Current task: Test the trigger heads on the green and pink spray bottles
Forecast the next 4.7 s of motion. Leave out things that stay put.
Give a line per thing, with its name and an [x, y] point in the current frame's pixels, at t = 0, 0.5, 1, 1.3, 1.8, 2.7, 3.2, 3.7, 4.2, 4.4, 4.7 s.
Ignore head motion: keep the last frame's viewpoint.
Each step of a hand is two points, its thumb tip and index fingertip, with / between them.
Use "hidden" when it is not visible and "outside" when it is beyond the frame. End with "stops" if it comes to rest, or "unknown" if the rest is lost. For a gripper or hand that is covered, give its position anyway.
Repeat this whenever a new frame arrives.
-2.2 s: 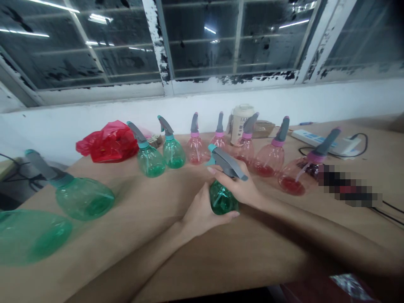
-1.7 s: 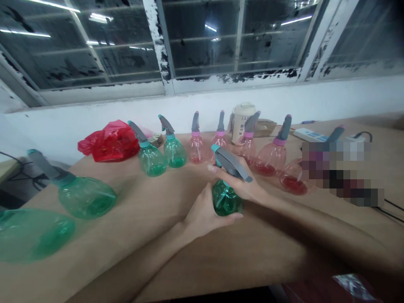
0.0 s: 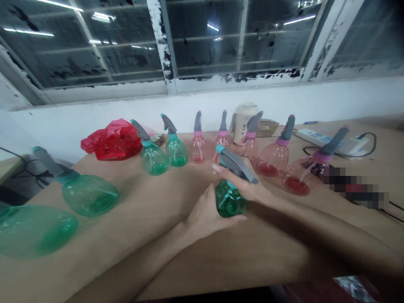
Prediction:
green spray bottle: [230, 194] [230, 194] [231, 195] [231, 194] [231, 194] [231, 194] [231, 194] [231, 195] [220, 194] [201, 194] [151, 197]
left hand: [243, 219]/[230, 179] [243, 218]/[228, 179] [243, 218]/[227, 178] [243, 218]/[227, 178] [243, 219]/[227, 179] [243, 218]/[227, 177] [243, 219]/[228, 179] [245, 221]/[230, 178] [232, 224]/[219, 184] [212, 226]/[197, 190] unknown
right hand: [216, 169]/[221, 173] [217, 171]/[215, 166] [217, 171]/[215, 165] [218, 171]/[215, 165] [217, 169]/[218, 170] [217, 171]/[214, 165] [218, 170]/[215, 166] [217, 171]/[215, 168] [208, 193]/[212, 178] [197, 211]/[203, 190] [138, 213]/[155, 178]

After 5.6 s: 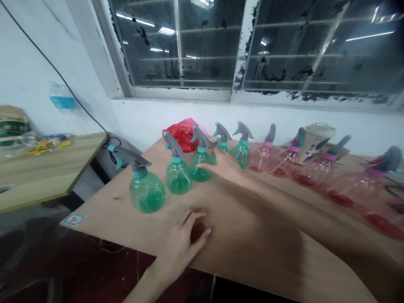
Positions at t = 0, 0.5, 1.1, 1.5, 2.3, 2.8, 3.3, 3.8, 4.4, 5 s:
green spray bottle: [223, 146] [220, 154] [249, 180] [293, 201] [312, 202] [314, 204] [317, 205] [314, 205] [325, 209] [325, 210]
left hand: [207, 230]/[207, 217] [206, 228]/[205, 216] [230, 223]/[223, 204] [301, 227]/[279, 191] [274, 204]/[265, 185] [260, 195]/[252, 183] stops
right hand: [200, 163]/[208, 148] [219, 146]/[225, 141] [251, 174]/[255, 162] [311, 194]/[309, 184] [310, 177]/[306, 167] [308, 181]/[307, 172] [311, 179]/[310, 173] [309, 183]/[307, 172] [318, 186]/[315, 177] [318, 189]/[313, 171]

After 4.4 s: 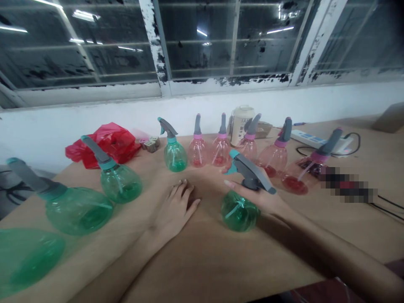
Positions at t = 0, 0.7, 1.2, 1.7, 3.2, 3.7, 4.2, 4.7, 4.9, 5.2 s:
green spray bottle: [241, 204] [241, 204] [241, 203] [241, 204] [242, 205] [241, 204] [241, 205] [232, 207] [221, 202] [199, 199]
left hand: [198, 200]/[193, 188] [197, 201]/[193, 188] [198, 200]/[193, 188] [198, 200]/[193, 188] [198, 201]/[193, 188] [197, 201]/[192, 188] [198, 201]/[193, 188] [198, 202]/[192, 189] [198, 209]/[194, 189] [189, 221]/[172, 184]
right hand: [227, 184]/[226, 173] [227, 188]/[224, 168] [226, 187]/[224, 169] [228, 181]/[228, 176] [228, 183]/[227, 176] [225, 189]/[224, 169] [226, 188]/[224, 170] [216, 185]/[219, 178] [201, 182]/[203, 165] [175, 179]/[180, 164]

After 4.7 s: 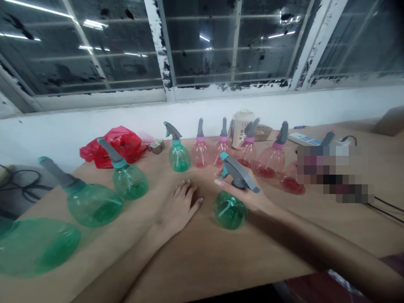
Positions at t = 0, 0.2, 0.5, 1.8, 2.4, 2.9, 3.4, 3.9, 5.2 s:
green spray bottle: [232, 202] [221, 197] [202, 195] [162, 169] [156, 166] stops
green spray bottle: [179, 152] [179, 152] [179, 152] [179, 152] [179, 152] [177, 156] [180, 156] [197, 174] [228, 197]
left hand: [200, 199]/[195, 188] [200, 206]/[197, 187] [192, 215]/[177, 183] [153, 248]/[148, 219] [154, 257]/[152, 228] [153, 254]/[150, 226] [153, 254]/[153, 227] [164, 242]/[159, 219] [241, 218]/[223, 184]
right hand: [217, 182]/[220, 176] [204, 179]/[205, 164] [181, 176]/[185, 163] [154, 181]/[172, 163] [144, 178]/[168, 160] [172, 153]/[181, 153] [170, 150]/[182, 149] [183, 168]/[201, 170] [217, 189]/[220, 161]

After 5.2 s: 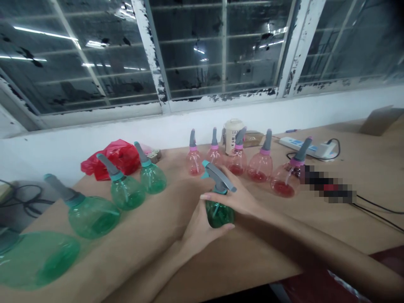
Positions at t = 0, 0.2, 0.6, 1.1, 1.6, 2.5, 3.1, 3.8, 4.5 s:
left hand: [231, 224]/[214, 191] [232, 226]/[214, 189] [232, 225]/[214, 188] [233, 228]/[216, 190] [234, 231]/[215, 187] [235, 236]/[216, 191] stops
right hand: [204, 197]/[208, 170] [201, 188]/[204, 175] [204, 183]/[206, 178] [205, 186]/[204, 175] [203, 186]/[206, 182] [208, 187]/[206, 178] stops

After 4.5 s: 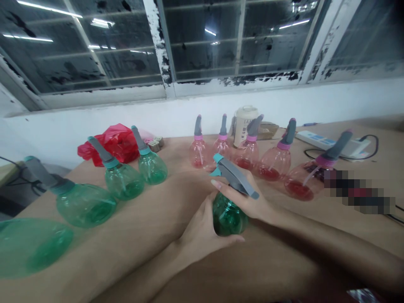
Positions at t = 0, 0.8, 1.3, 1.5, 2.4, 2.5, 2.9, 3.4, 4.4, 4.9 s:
green spray bottle: [230, 208] [230, 208] [230, 208] [230, 208] [230, 208] [230, 208] [231, 209] [230, 208] [198, 181] [181, 164]
left hand: [243, 241]/[222, 187] [243, 241]/[222, 188] [244, 240]/[222, 189] [243, 241]/[222, 189] [243, 241]/[222, 189] [243, 241]/[222, 189] [244, 241]/[222, 189] [243, 238]/[222, 188] [208, 207]/[188, 172] [183, 209]/[174, 187]
right hand: [215, 184]/[209, 171] [215, 185]/[210, 175] [216, 185]/[211, 175] [215, 185]/[211, 175] [216, 183]/[215, 176] [216, 183]/[219, 180] [217, 183]/[217, 180] [213, 180]/[221, 185] [194, 196]/[203, 172] [172, 172]/[192, 154]

